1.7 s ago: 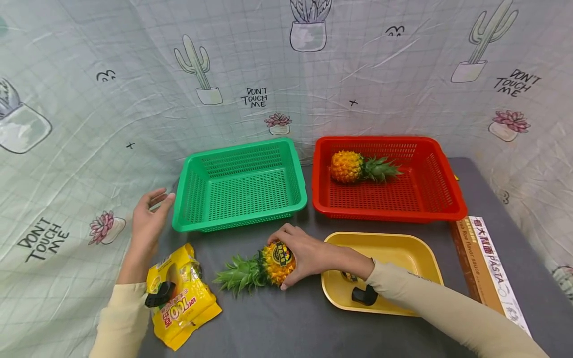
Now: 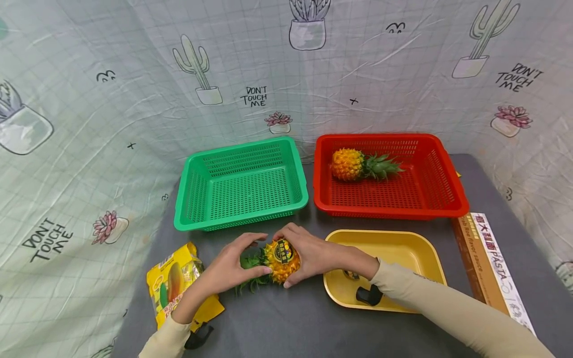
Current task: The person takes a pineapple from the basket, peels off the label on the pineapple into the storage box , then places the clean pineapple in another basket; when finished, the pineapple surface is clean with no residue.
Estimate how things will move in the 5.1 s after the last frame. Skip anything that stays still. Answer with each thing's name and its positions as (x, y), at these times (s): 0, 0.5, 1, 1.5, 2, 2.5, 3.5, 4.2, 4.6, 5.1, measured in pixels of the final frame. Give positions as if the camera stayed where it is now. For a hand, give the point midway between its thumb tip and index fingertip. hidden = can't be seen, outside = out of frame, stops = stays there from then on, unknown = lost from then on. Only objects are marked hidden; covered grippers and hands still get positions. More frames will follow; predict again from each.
round black and yellow label: (283, 252) (283, 254) (284, 254) (284, 254) (285, 257) (286, 257) (298, 250) (346, 253) (366, 265) (376, 268)
left hand: (267, 253) (274, 259) stops
right hand: (276, 263) (278, 263) (279, 261) (279, 248) (281, 250) (284, 250) (294, 245) (343, 248) (364, 258) (373, 262)

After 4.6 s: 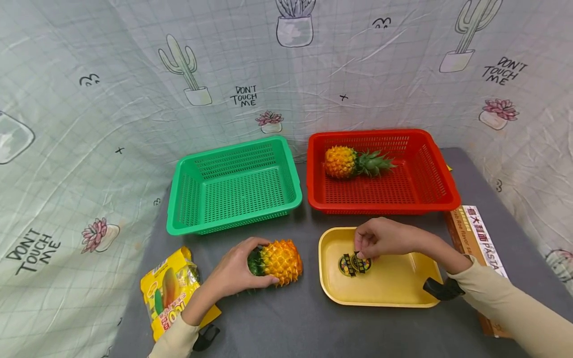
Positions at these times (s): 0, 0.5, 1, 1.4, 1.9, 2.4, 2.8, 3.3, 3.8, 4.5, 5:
round black and yellow label: (361, 262) (371, 265) (376, 268) stops
right hand: (359, 255) (368, 259) (373, 262) (373, 263) (363, 255) (304, 250) (274, 261) (271, 266) stops

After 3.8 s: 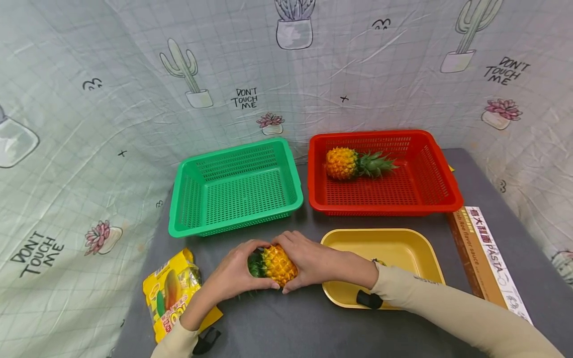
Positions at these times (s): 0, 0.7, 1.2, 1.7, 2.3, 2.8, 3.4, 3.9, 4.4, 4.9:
small pineapple with green crown: (267, 266) (266, 269) (266, 269) (266, 268) (266, 268) (266, 268) (265, 270) (268, 267) (281, 242) (306, 206)
left hand: (274, 264) (235, 220) (233, 221) (201, 206) (173, 204) stops
right hand: (274, 269) (275, 269) (275, 268) (275, 268) (275, 268) (275, 268) (273, 270) (277, 265) (289, 242) (314, 207)

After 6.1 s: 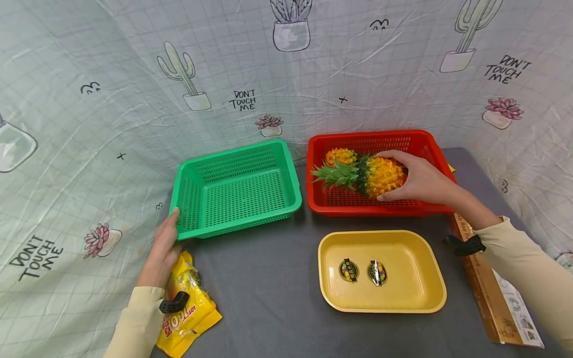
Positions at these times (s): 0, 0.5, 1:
small pineapple with green crown: (370, 176) (375, 186) (373, 190)
right hand: (375, 177) (381, 185) (379, 190)

